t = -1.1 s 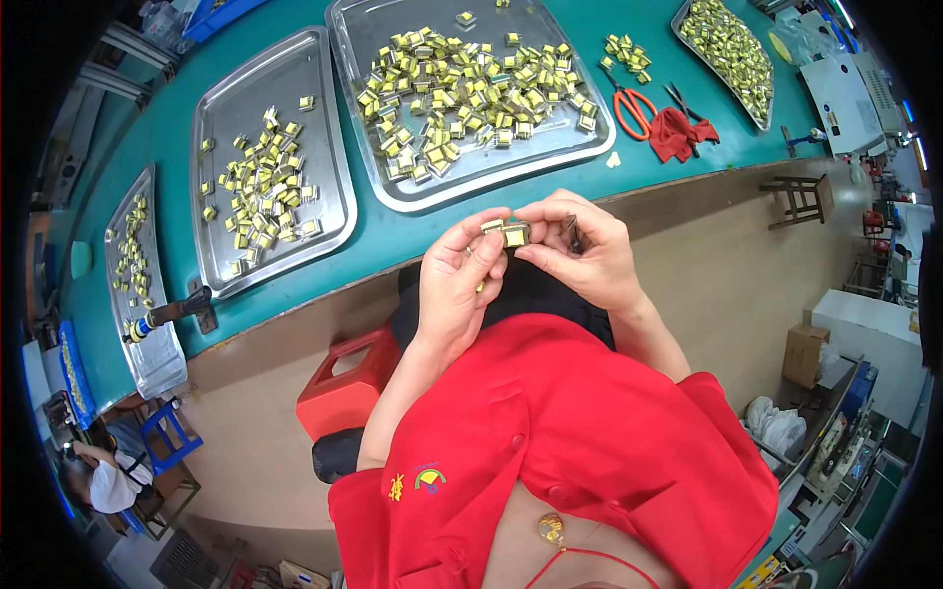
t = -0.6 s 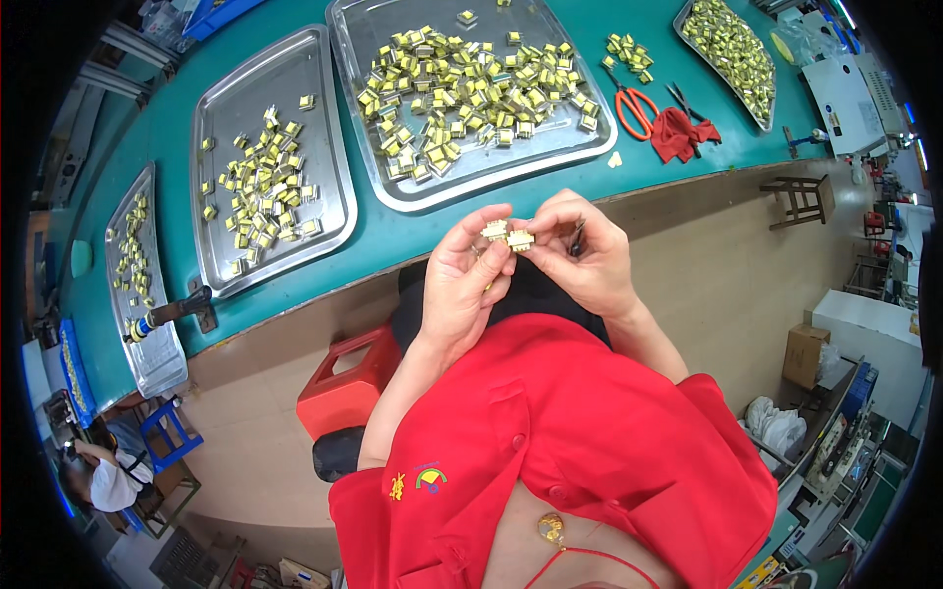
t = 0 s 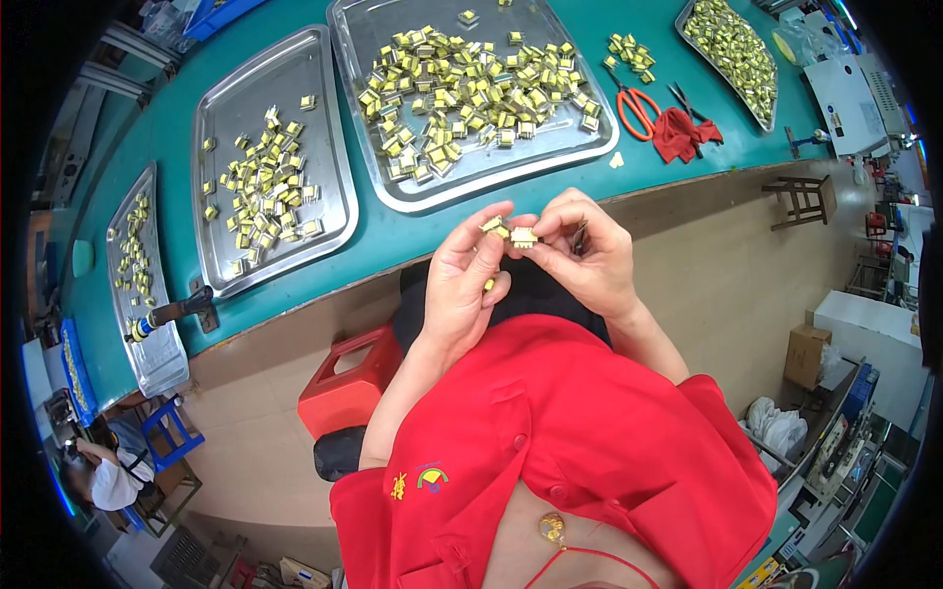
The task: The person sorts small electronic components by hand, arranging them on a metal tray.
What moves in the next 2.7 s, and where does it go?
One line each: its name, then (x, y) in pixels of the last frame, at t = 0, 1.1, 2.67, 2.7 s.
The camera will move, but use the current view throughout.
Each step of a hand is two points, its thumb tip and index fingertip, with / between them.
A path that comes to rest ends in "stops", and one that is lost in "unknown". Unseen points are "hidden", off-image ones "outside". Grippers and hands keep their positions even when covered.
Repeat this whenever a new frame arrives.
small yellow transformer: (523, 237) (522, 259) (525, 276) (525, 276)
bunch of small yellow transformers: (495, 228) (490, 263) (494, 275) (494, 275)
thin metal tool: (579, 239) (554, 259) (553, 272) (553, 272)
left hand: (493, 233)/(504, 203) (508, 275)/(511, 239) (513, 289)/(519, 255) (513, 289)/(519, 255)
right hand: (529, 250)/(540, 234) (532, 280)/(587, 257) (538, 288)/(595, 269) (538, 288)/(595, 269)

